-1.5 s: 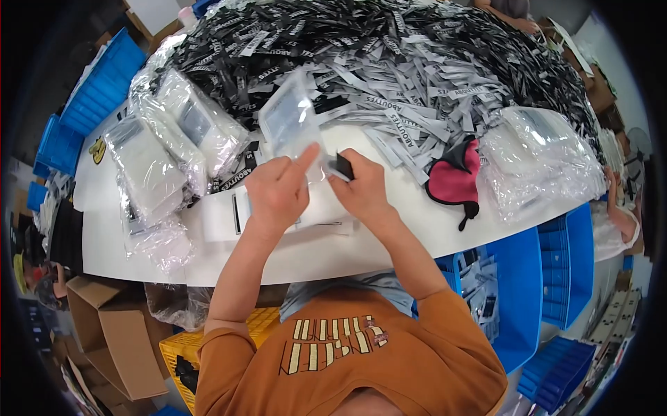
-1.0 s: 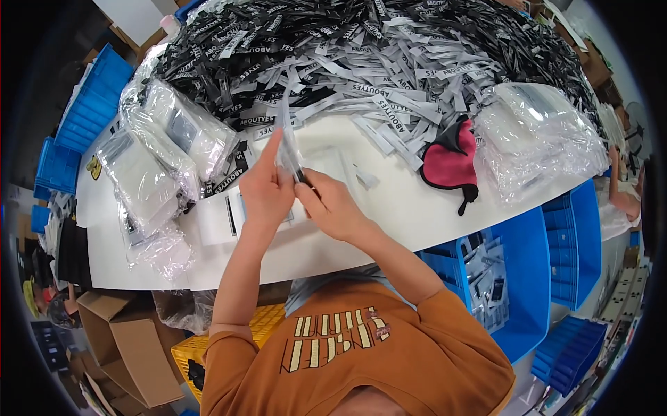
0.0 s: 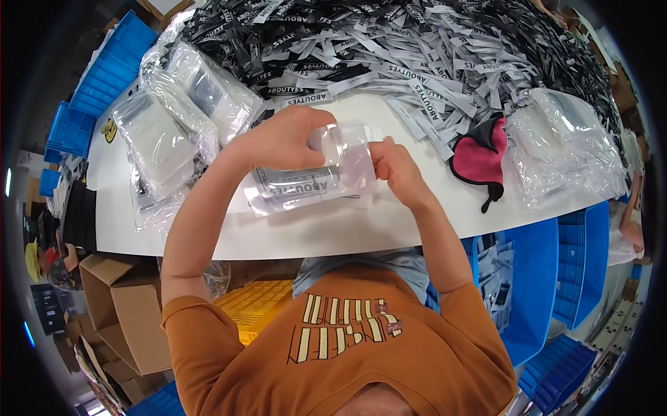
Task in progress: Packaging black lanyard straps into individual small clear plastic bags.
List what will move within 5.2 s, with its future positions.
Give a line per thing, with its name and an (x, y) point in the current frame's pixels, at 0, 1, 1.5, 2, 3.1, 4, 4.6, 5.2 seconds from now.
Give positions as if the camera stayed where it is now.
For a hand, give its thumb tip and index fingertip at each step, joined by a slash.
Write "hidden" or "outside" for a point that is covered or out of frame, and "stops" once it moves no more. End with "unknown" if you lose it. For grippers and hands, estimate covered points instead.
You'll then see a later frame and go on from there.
small clear plastic bag: (311, 175) (335, 165) (334, 147) (481, 214) hidden hidden hidden hidden
black and grey lanyard straps: (299, 184) (346, 173) (335, 158) (479, 218) hidden hidden hidden hidden
small clear plastic bag: (288, 179) (288, 179) (288, 179) (288, 179) (288, 179) (308, 156) (327, 114) (320, 100)
black and grey lanyard straps: hidden hidden hidden hidden hidden (371, 132) (330, 161) (334, 155)
left hand: (326, 163)/(330, 147) (324, 131)/(321, 129) (338, 144)/(337, 140) (365, 231)/(370, 221) (309, 202)/(315, 180) (322, 179)/(337, 154) (326, 153)/(332, 134) (303, 130)/(321, 99)
right hand: (356, 162)/(348, 161) (357, 173)/(358, 167) (347, 170)/(350, 137) (484, 227)/(482, 205) (341, 88)/(337, 86) (356, 143)/(364, 155) (339, 166)/(343, 156) (326, 159)/(343, 138)

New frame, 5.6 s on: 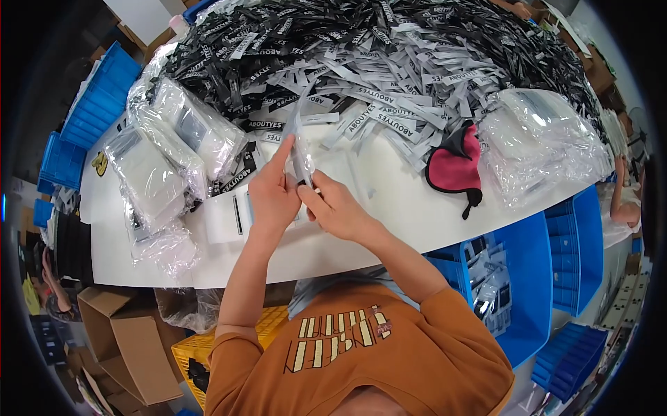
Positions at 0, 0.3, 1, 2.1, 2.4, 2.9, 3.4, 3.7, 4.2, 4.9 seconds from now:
small clear plastic bag: (299, 140) (293, 151) (296, 206) (494, 259) hidden hidden hidden hidden hidden hidden
black and grey lanyard straps: (305, 175) (288, 152) (288, 220) hidden hidden hidden hidden hidden hidden hidden
small clear plastic bag: (328, 175) (328, 175) (328, 175) (328, 175) (328, 175) (328, 175) (298, 194) (297, 195) (293, 193) (311, 170)
black and grey lanyard straps: hidden hidden hidden hidden hidden hidden (350, 81) (378, 104) (362, 158) (343, 177)
left hand: (298, 185)/(303, 145) (313, 199)/(321, 155) (301, 181)/(293, 181) (287, 216)/(277, 212) (309, 223)/(313, 197) (304, 230)/(307, 206) (288, 214)/(291, 197) (274, 202)/(281, 191) (301, 201)/(311, 184) (323, 189)/(325, 176)
right hand: (304, 186)/(305, 192) (316, 196)/(317, 199) (337, 186)/(330, 188) (507, 221)/(510, 211) (415, 137)/(417, 131) (362, 117)/(359, 107) (351, 100)/(352, 93) (362, 114)/(367, 115) (346, 163)/(349, 164) (328, 193)/(330, 185)

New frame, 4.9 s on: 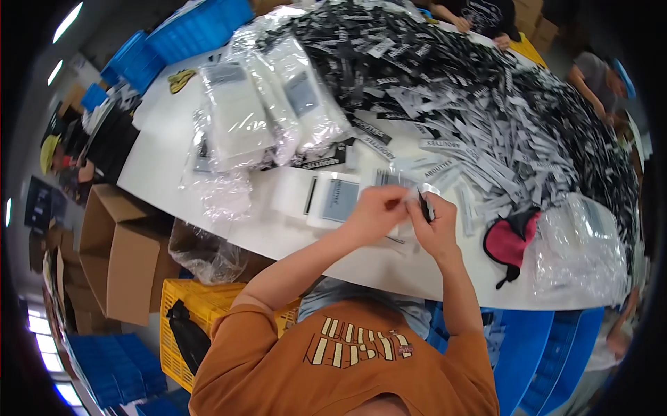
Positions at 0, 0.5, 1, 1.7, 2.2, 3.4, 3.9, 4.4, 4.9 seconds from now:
small clear plastic bag: (404, 187) (422, 193) (410, 136) (390, 156) (379, 213) (507, 334) hidden hidden hidden
black and grey lanyard straps: (425, 206) (420, 213) (411, 199) (390, 156) (365, 219) hidden hidden hidden hidden
left hand: (405, 208)/(411, 198) (406, 196)/(418, 183) (395, 184)/(419, 161) (395, 209)/(417, 172) (393, 201)/(396, 194) (357, 222)/(356, 206) (366, 230)/(380, 206) (371, 232)/(379, 208) (371, 234)/(377, 210)
right hand: (407, 213)/(411, 208) (411, 217)/(418, 207) (406, 202)/(420, 184) (405, 209)/(405, 205) (415, 214)/(407, 212) (526, 298)/(529, 290) (458, 198)/(461, 193) (401, 122)/(397, 115) (429, 148)/(429, 143)

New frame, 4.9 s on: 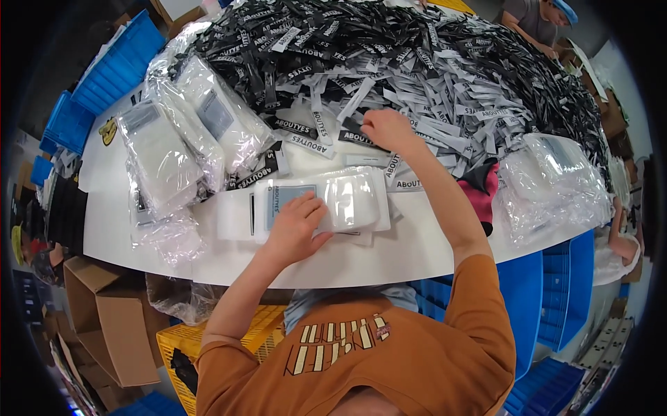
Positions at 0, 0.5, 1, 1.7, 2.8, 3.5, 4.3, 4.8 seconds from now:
small clear plastic bag: (318, 204) (318, 204) (318, 204) (333, 199) (344, 177) (334, 154) (342, 154) (334, 166)
black and grey lanyard straps: hidden hidden (358, 149) (387, 191) (351, 204) (339, 161) (347, 148) (335, 159)
left hand: (327, 234)/(325, 210) (328, 234)/(327, 209) (323, 228)/(323, 208) (346, 217)/(362, 203) (334, 190)/(347, 169) (340, 210)/(356, 174) (316, 160)/(274, 108) (330, 179)/(330, 161)
right hand: (365, 128)/(364, 122) (363, 123)/(368, 121) (367, 153)/(368, 147) (372, 195)/(372, 205) (354, 207)/(362, 200) (349, 205)/(349, 197) (376, 198)/(371, 201) (364, 200)/(365, 192)

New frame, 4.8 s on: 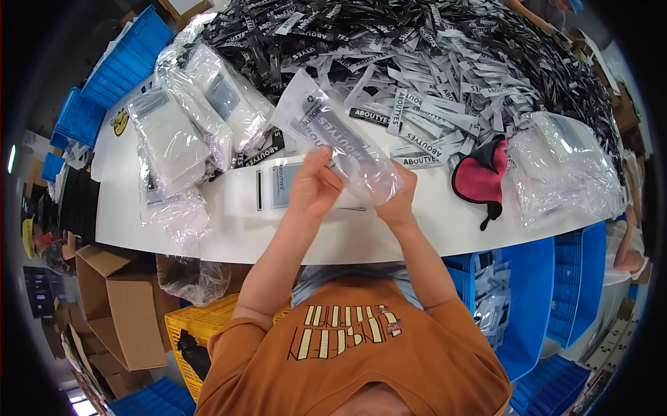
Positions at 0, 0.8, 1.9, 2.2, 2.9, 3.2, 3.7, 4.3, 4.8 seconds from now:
small clear plastic bag: (336, 140) (337, 205) (372, 247) (503, 290) hidden hidden hidden hidden hidden
black and grey lanyard straps: (336, 133) (324, 215) (372, 255) hidden hidden hidden hidden hidden hidden
small clear plastic bag: (297, 185) (297, 185) (297, 185) (297, 185) (297, 185) (331, 174) (316, 175) (294, 170) (319, 169)
black and grey lanyard straps: hidden hidden hidden hidden (364, 114) (366, 110) (385, 130) (370, 158) (362, 170)
left hand: (331, 153)/(331, 136) (332, 182)/(344, 156) (344, 220)/(331, 213) (308, 210)/(307, 194) (327, 223)/(336, 194) (312, 197)/(315, 187) (318, 177)/(322, 163) (362, 162)/(365, 156) (352, 154)/(356, 141)
right hand: (366, 173)/(366, 166) (359, 203)/(351, 202) (406, 229)/(409, 225) (516, 224)/(517, 217) (375, 120)/(380, 119) (369, 116)/(374, 109) (371, 134)/(377, 140) (361, 160)/(371, 162) (363, 169)/(364, 160)

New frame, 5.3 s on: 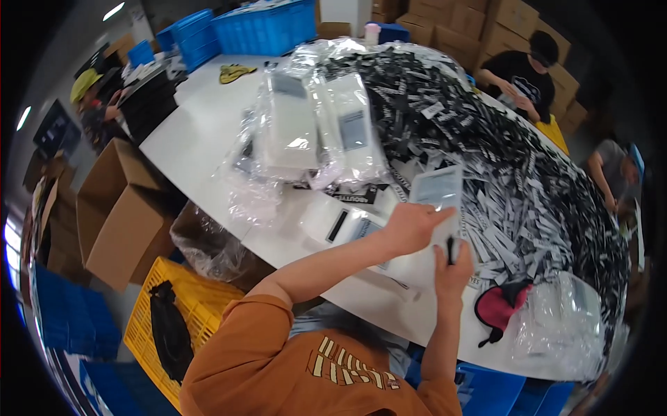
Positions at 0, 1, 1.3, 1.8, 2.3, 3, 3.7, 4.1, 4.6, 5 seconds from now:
small clear plastic bag: (438, 203) (425, 222) (399, 259) (395, 273) (398, 290) hidden hidden hidden hidden hidden
black and grey lanyard straps: (451, 250) (416, 221) (386, 258) (385, 279) (390, 290) hidden hidden hidden hidden hidden
small clear plastic bag: (375, 244) (375, 244) (375, 244) (375, 244) (375, 244) (375, 244) (375, 244) (375, 244) (399, 249) (400, 248)
black and grey lanyard straps: hidden hidden hidden hidden hidden hidden (410, 173) (436, 197) (463, 278) (442, 259)
left hand: (431, 228)/(456, 212) (423, 262)/(457, 239) (412, 252)/(423, 247) (422, 258)/(409, 257) (409, 274)/(407, 268) (385, 274)/(406, 254) (379, 278)/(398, 256) (379, 279)/(397, 256) (384, 259)/(398, 250) (400, 279)/(416, 273)
right hand: (442, 245)/(452, 243) (426, 263)/(425, 256) (416, 270)/(413, 264) (419, 268)/(415, 270) (414, 283)/(416, 280) (469, 287)/(471, 281) (406, 181)/(416, 179) (426, 188)/(425, 194) (454, 270)/(453, 277) (426, 266)/(426, 268)

